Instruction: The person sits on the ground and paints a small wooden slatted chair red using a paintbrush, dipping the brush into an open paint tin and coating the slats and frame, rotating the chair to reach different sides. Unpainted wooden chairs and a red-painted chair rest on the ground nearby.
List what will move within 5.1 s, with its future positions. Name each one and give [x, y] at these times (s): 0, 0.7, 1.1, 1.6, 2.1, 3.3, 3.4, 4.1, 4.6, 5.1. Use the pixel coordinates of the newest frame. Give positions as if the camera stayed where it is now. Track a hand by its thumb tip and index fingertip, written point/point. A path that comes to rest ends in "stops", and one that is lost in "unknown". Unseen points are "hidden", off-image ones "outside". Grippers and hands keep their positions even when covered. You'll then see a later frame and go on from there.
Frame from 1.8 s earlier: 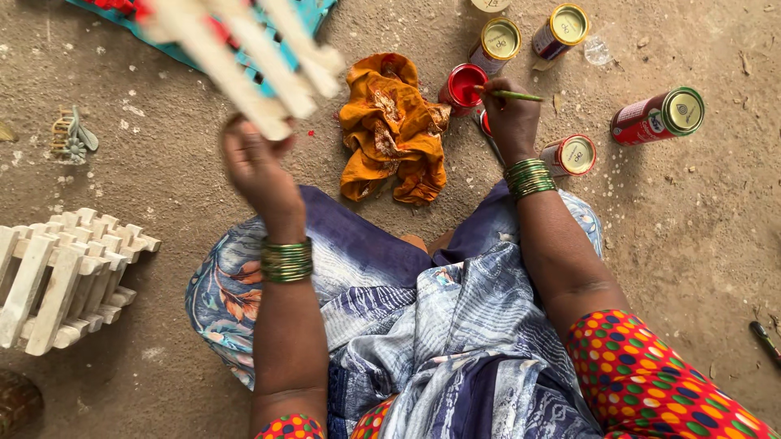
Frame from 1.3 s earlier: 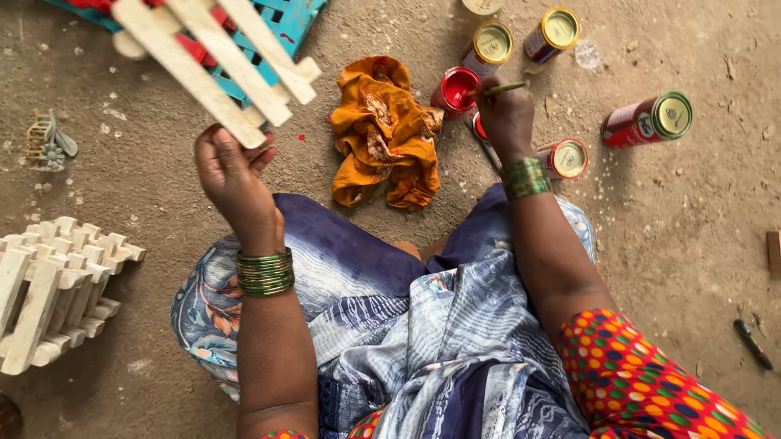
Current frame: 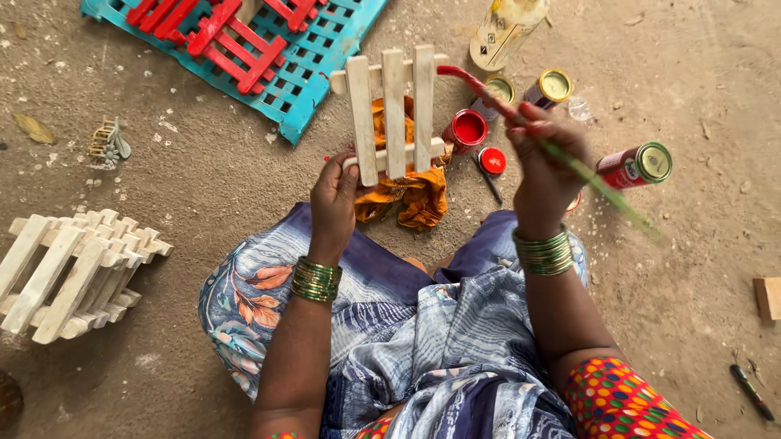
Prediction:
small wooden slatted chair piece: [392, 115] [363, 140] [364, 143] [365, 141] [359, 141] [355, 136] [349, 137] [365, 120] [367, 132] [366, 141]
long green-handled paintbrush: [549, 146] [508, 199] [478, 182] [489, 176] [468, 211] [529, 194] [549, 166] [504, 113] [520, 117] [523, 177]
left hand: [353, 166]/[360, 155] [326, 189]/[338, 177] [327, 191]/[340, 180] [329, 190]/[339, 178] [326, 189]/[337, 180] [325, 184]/[334, 177] [319, 189]/[329, 180] [336, 168]/[344, 163] [337, 181]/[347, 175] [337, 188]/[348, 181]
right hand: [518, 134]/[537, 129] [464, 172]/[471, 172] [436, 161]/[443, 160] [449, 156]/[460, 154] [429, 196]/[436, 195] [482, 182]/[489, 175] [499, 150]/[514, 145] [482, 110]/[490, 107] [507, 111]/[510, 109] [489, 168]/[500, 165]

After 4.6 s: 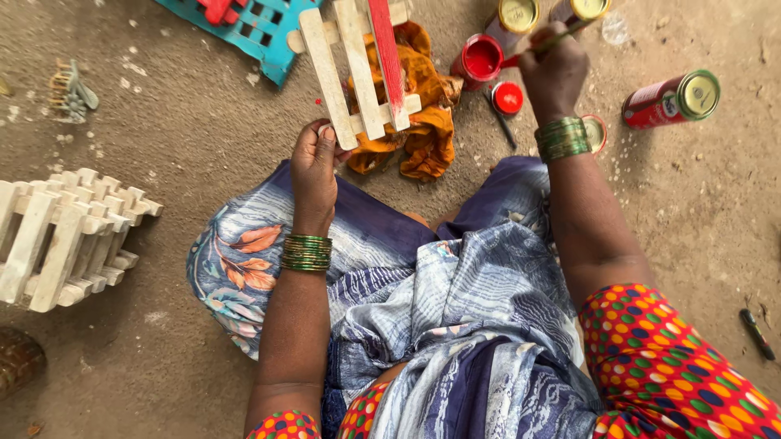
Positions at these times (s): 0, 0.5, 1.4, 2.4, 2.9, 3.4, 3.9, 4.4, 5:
small wooden slatted chair piece: [359, 68] [358, 80] [364, 81] [355, 83] [365, 86] [353, 78] [344, 78] [333, 73] [310, 69]
long green-handled paintbrush: [543, 45] [544, 127] [510, 131] [507, 170] [527, 126] [494, 211] [512, 211] [505, 228] [540, 215]
left hand: [327, 130]/[338, 122] [328, 139]/[340, 129] [330, 143]/[342, 132] [323, 146]/[338, 136] [329, 146]/[341, 134] [321, 140]/[335, 130] [317, 146]/[331, 130] [311, 142]/[324, 125] [288, 138]/[309, 131]
right hand: [527, 37]/[532, 34] [505, 114]/[518, 112] [467, 112]/[477, 113] [466, 149]/[475, 148] [477, 97]/[489, 98] [452, 190]/[459, 191] [471, 181]/[482, 186] [465, 197]/[474, 203] [491, 184]/[505, 189]

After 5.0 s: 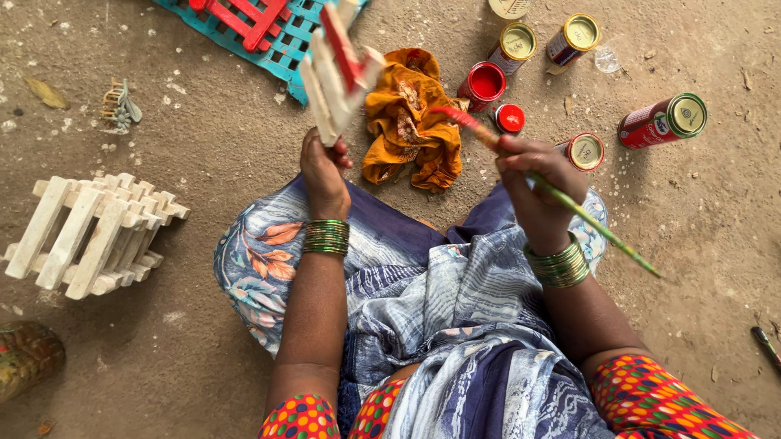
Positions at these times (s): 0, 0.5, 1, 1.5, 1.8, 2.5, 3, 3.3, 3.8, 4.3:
small wooden slatted chair piece: [337, 73] [362, 62] [359, 64] [389, 74] [394, 78] [401, 82] [401, 87] stops
long green-handled paintbrush: [547, 187] [542, 78] [533, 68] [630, 92] [589, 169] [572, 155] [568, 149] [576, 143] [583, 135] [584, 152]
left hand: [314, 134]/[333, 129] [331, 118]/[340, 104] [330, 111]/[346, 111] [343, 116]/[357, 110] [345, 120]/[361, 115] stops
right hand: [501, 162]/[514, 164] [519, 73]/[530, 68] [508, 62]/[518, 60] [602, 80]/[623, 82] [516, 150]/[535, 153] [497, 149]/[521, 151] [492, 145]/[512, 148] [495, 138]/[516, 143] [517, 127]/[536, 125] [517, 121]/[537, 127]

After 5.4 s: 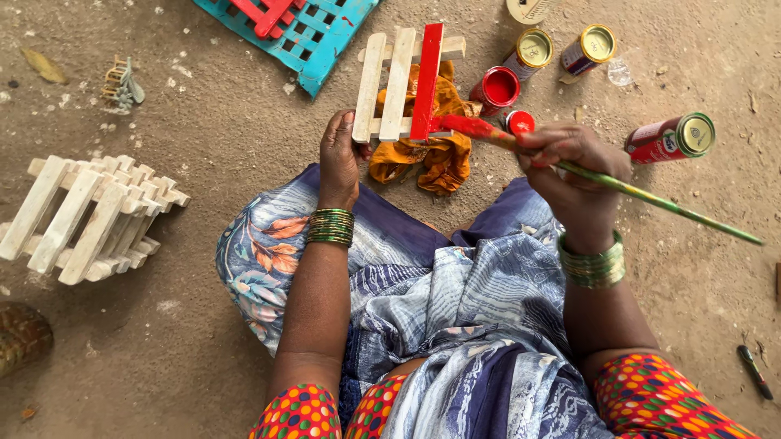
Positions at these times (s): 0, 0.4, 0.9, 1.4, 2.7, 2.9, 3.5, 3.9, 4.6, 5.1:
small wooden slatted chair piece: [400, 84] [399, 83] [405, 95] [412, 107] [401, 115] [403, 113] [402, 120] stops
long green-handled paintbrush: [594, 176] [569, 179] [623, 168] [602, 143] [576, 86] [555, 88] [609, 91] [633, 142] [617, 149] [630, 136]
left hand: [348, 115]/[362, 114] [349, 115]/[365, 117] [347, 119]/[358, 112] [354, 120]/[368, 121] [338, 120]/[351, 120] [341, 115]/[355, 120] [341, 121]/[353, 126] [342, 126]/[354, 132] [339, 123]/[354, 126] [340, 122]/[351, 132]
right hand: [525, 161]/[540, 163] [509, 154]/[524, 159] [556, 140]/[581, 144] [539, 114]/[554, 113] [546, 73]/[556, 70] [532, 79]/[540, 74] [580, 76]/[585, 75] [576, 125]/[601, 125] [551, 131]/[571, 132] [566, 113]/[584, 110]

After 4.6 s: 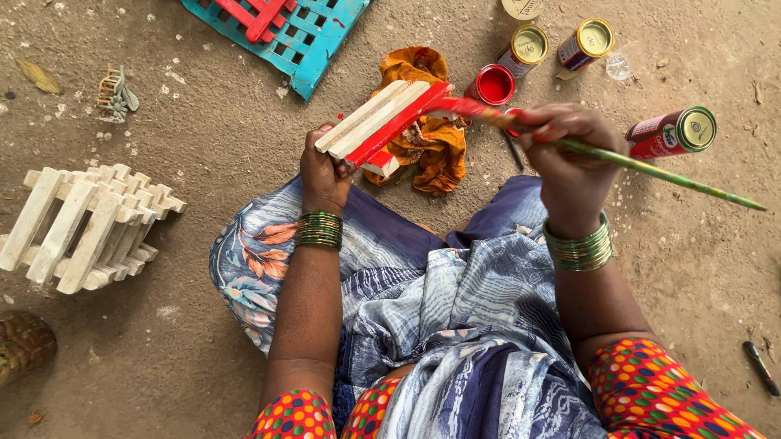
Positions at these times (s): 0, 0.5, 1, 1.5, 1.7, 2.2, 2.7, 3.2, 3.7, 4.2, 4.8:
small wooden slatted chair piece: [383, 123] [381, 124] [381, 122] [382, 123] [386, 128] [386, 125] [389, 125] [387, 124] [388, 123] [396, 101] [381, 91]
long green-handled paintbrush: [592, 151] [606, 137] [618, 128] [621, 142] [622, 134] [590, 158] [571, 153] [597, 130] [596, 125] [613, 135] [599, 162]
right hand: [526, 133]/[545, 134] [541, 114]/[558, 111] [552, 105]/[571, 104] [550, 120]/[575, 120] [548, 116]/[570, 113] [521, 143]/[530, 142] [505, 136]/[515, 136] [529, 119]/[540, 116] [531, 113]/[542, 109] [561, 105]/[581, 106] [534, 139]/[561, 136]

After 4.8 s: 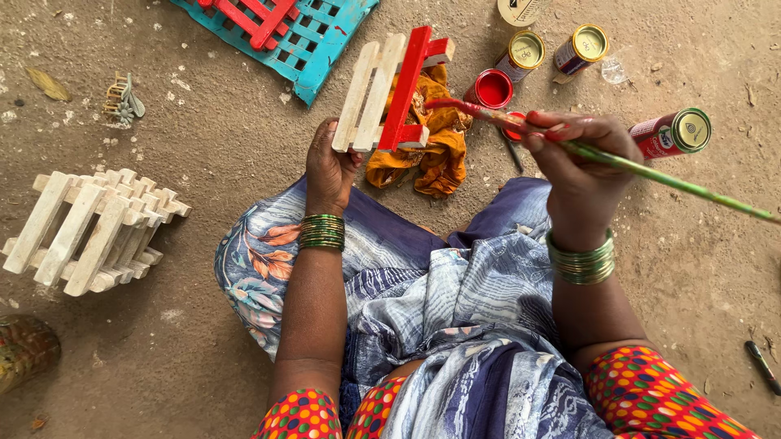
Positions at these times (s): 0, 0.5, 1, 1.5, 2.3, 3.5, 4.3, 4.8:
small wooden slatted chair piece: [384, 93] [377, 90] [380, 91] [386, 97] [386, 107] [383, 101] [386, 108] [389, 110]
long green-handled paintbrush: [600, 156] [545, 192] [544, 202] [549, 183] [578, 148] [545, 94] [610, 115] [611, 114]
left hand: [329, 125]/[343, 120] [327, 127]/[344, 131] [331, 127]/[345, 128] [332, 128]/[347, 127] [334, 130]/[347, 132] [328, 126]/[342, 129] [334, 128]/[345, 135] [336, 126]/[342, 137]
right hand: [536, 135]/[563, 131] [500, 163]/[524, 166] [489, 173]/[508, 176] [492, 157]/[512, 159] [529, 116]/[546, 117] [526, 84]/[532, 82] [560, 89]/[582, 87] [559, 92]/[578, 90]

